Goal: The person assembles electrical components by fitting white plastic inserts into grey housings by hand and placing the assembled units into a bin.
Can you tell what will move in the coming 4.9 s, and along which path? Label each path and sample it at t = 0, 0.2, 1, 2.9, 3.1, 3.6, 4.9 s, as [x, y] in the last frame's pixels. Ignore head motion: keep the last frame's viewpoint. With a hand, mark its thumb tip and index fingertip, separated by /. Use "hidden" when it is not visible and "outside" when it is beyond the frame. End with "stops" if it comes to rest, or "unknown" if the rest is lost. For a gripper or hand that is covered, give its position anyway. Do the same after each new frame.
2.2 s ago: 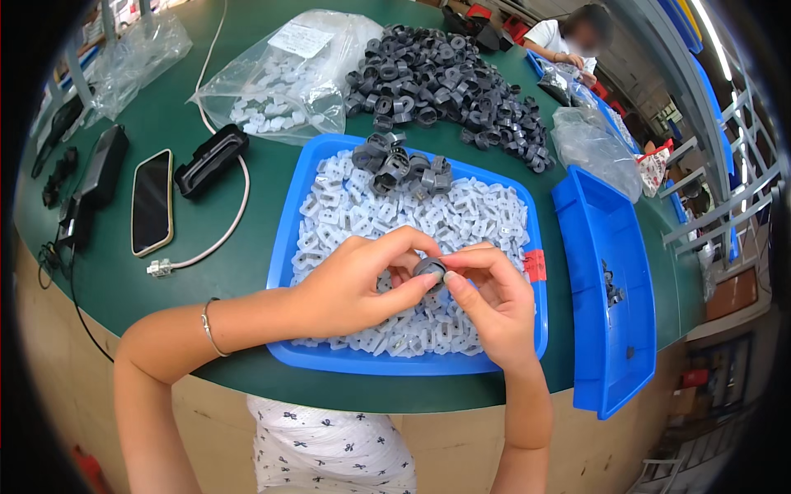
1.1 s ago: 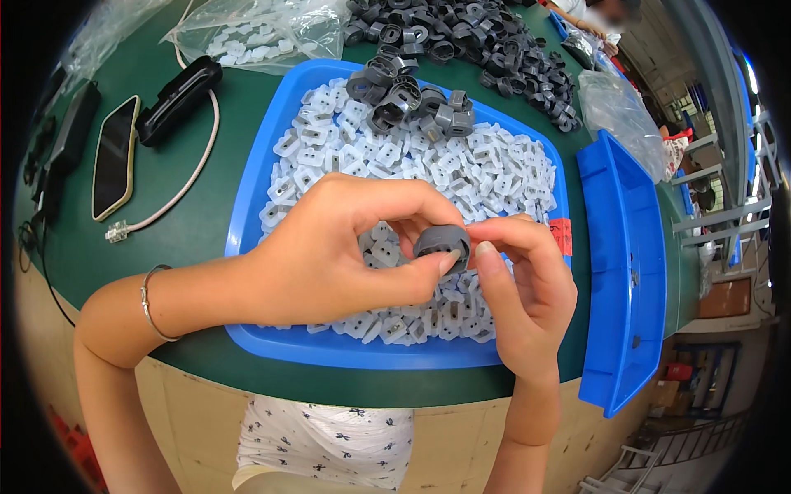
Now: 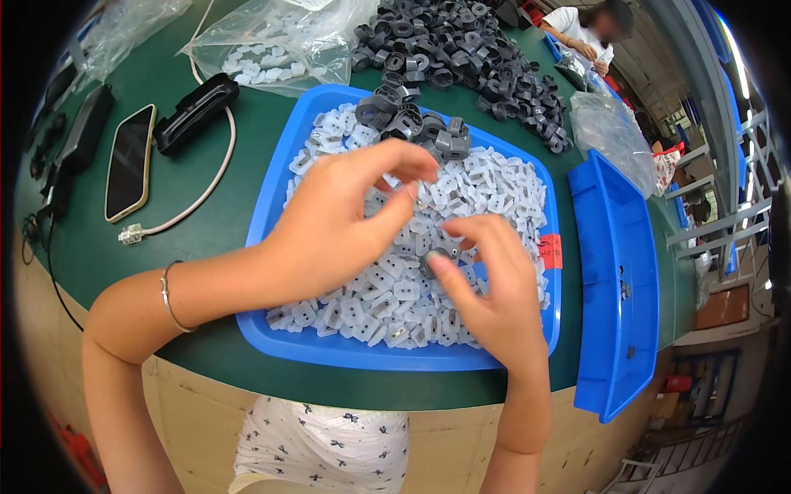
grey round housing: hidden hidden [393, 162] [436, 286] [448, 292] [451, 295] [452, 300]
left hand: [409, 194]/[427, 171] [372, 154]/[390, 134] [382, 181]/[390, 161] [420, 294]/[458, 265] [422, 303]/[471, 287] [419, 310]/[473, 295] [421, 312]/[477, 282]
right hand: [437, 263]/[453, 232] [430, 276]/[442, 248] [618, 223]/[620, 218] [451, 280]/[468, 242] [449, 291]/[452, 265] [454, 296]/[456, 278] [452, 301]/[445, 284]

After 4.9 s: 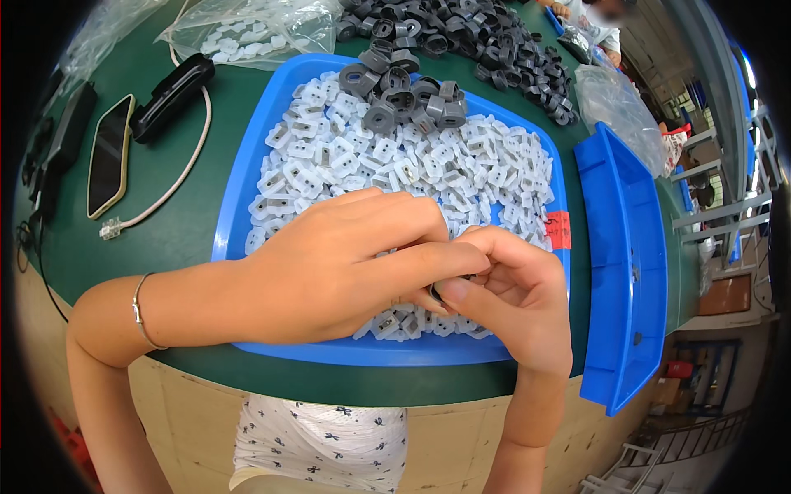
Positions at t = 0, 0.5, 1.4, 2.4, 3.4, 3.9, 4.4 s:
grey round housing: [447, 287] [452, 286] [469, 237] hidden hidden hidden hidden
grey round housing: [381, 117] [381, 117] [381, 117] [388, 131] [412, 242] [419, 238] [419, 245]
left hand: [412, 299]/[476, 265] [408, 295]/[470, 268] [409, 269]/[471, 223] [374, 150]/[403, 123] [401, 268]/[435, 222] [418, 273]/[423, 212] [408, 275]/[403, 224]
right hand: [447, 288]/[438, 267] [453, 289]/[442, 260] [460, 272]/[447, 231] [515, 211]/[523, 202] [429, 257]/[438, 244] [448, 243]/[456, 233] [431, 251]/[443, 251]

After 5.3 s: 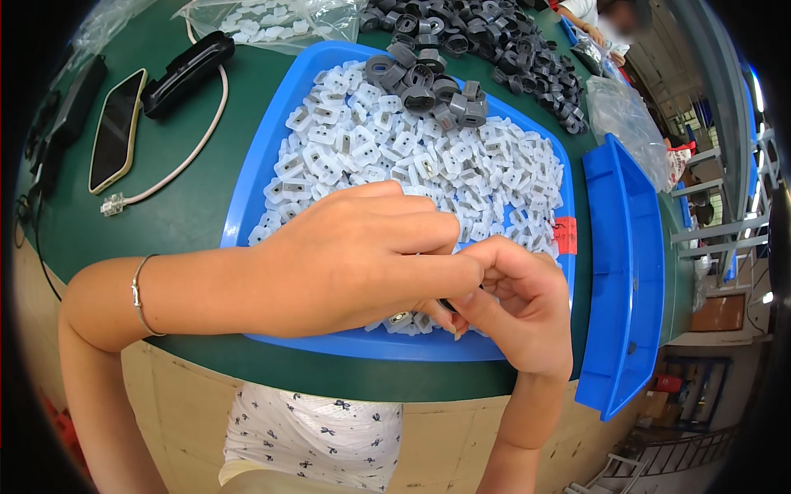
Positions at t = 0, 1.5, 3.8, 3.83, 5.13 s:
grey round housing: [452, 300] [465, 296] [447, 262] [448, 260] hidden
left hand: [424, 302]/[470, 280] [420, 312]/[474, 274] [424, 281]/[450, 256] [425, 280]/[447, 257] [371, 90]/[387, 78]
right hand: [451, 291]/[446, 275] [454, 309]/[445, 272] [478, 262]/[493, 214] [468, 266]/[482, 214] [532, 223]/[536, 212]

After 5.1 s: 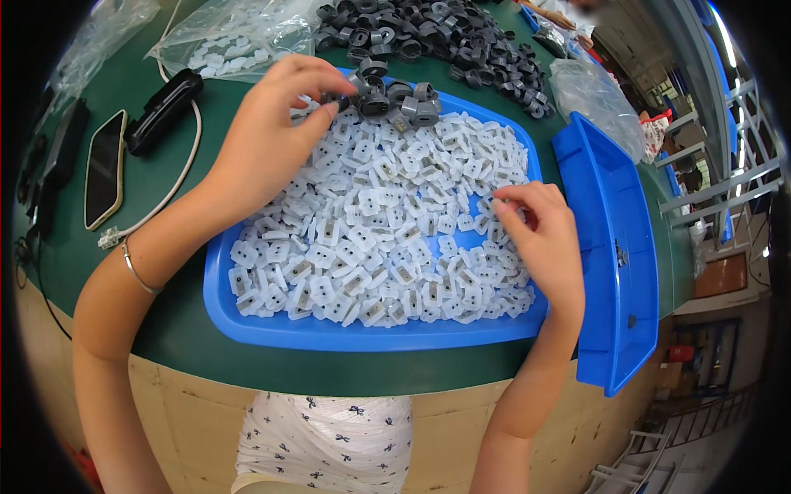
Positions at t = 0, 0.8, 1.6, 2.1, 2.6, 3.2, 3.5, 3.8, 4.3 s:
grey round housing: [339, 96] [395, 231] [414, 255] [423, 269] [439, 287] [440, 282] [443, 287] hidden hidden
white plastic insert: hidden [501, 243] [428, 252] hidden hidden hidden hidden hidden hidden
left hand: [329, 108]/[343, 95] [417, 271]/[420, 218] [406, 288]/[419, 230] [405, 286]/[429, 246] [409, 283]/[455, 264] [393, 284]/[456, 271] [392, 288]/[452, 263] [398, 285]/[438, 272] [400, 290]/[438, 266]
right hand: [501, 210]/[505, 199] [489, 258]/[495, 229] [433, 255]/[452, 237] [429, 249]/[445, 237] [430, 287]/[429, 271] [437, 289]/[426, 267] [440, 302]/[416, 263] [436, 295]/[416, 265] [428, 303]/[417, 270]

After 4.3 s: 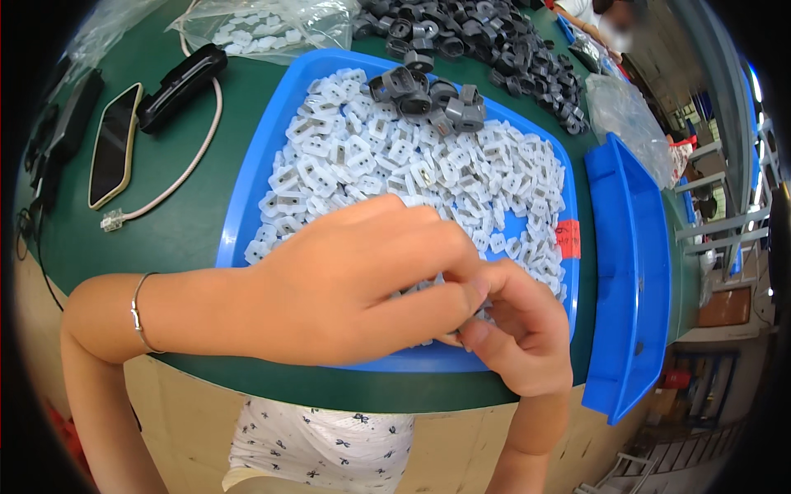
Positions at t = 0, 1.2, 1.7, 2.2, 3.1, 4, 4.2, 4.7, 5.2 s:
grey round housing: hidden [364, 120] [404, 176] [446, 274] [439, 271] [453, 305] [454, 306] [467, 312] [466, 283]
white plastic insert: hidden hidden [536, 209] [534, 203] [447, 272] hidden hidden hidden hidden
left hand: [430, 312]/[477, 295] [366, 138]/[387, 110] [419, 207]/[445, 173] [442, 301]/[471, 251] [417, 295]/[447, 251] [408, 305]/[457, 301] [406, 302]/[457, 297] [416, 306]/[483, 288] [405, 300]/[475, 284]
right hand: [457, 329]/[452, 295] [629, 216]/[617, 196] [540, 212]/[548, 213] [536, 213]/[546, 207] [459, 279]/[473, 267] [451, 306]/[454, 290] [453, 305]/[456, 290] [472, 321]/[458, 275] [467, 317]/[454, 266]

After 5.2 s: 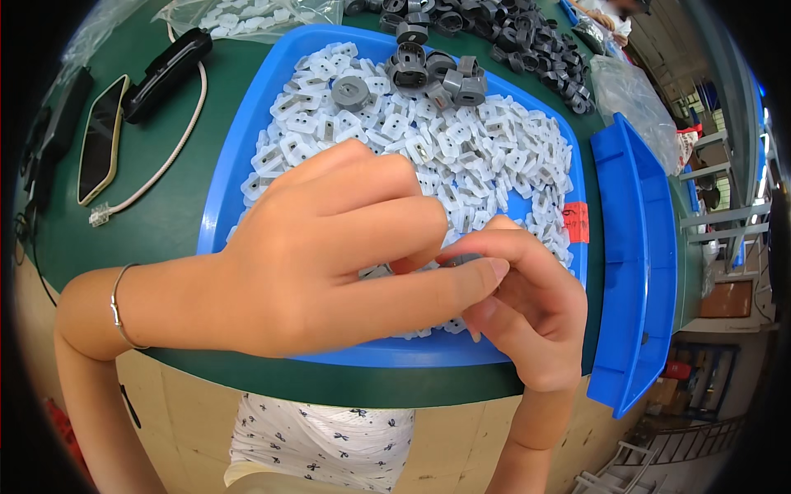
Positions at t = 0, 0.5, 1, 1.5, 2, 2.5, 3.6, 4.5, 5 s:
grey round housing: [467, 266] [470, 265] [470, 288] [666, 199] hidden hidden hidden hidden hidden
grey round housing: [351, 93] [351, 93] [351, 93] [349, 93] [347, 94] [456, 295] [421, 238] [454, 258] [449, 263]
left hand: [399, 286]/[477, 267] [403, 278]/[464, 263] [423, 288]/[484, 248] [384, 116]/[414, 68] [343, 112]/[363, 76] [425, 316]/[457, 294] [426, 283]/[448, 211] [419, 293]/[460, 232] [422, 292]/[445, 241]
right hand: [468, 304]/[453, 247] [474, 306]/[452, 249] [473, 291]/[455, 240] [657, 199]/[660, 176] [672, 241]/[685, 259] [657, 212]/[647, 201] [463, 281]/[473, 239] [469, 273]/[492, 257] [467, 284]/[498, 276]

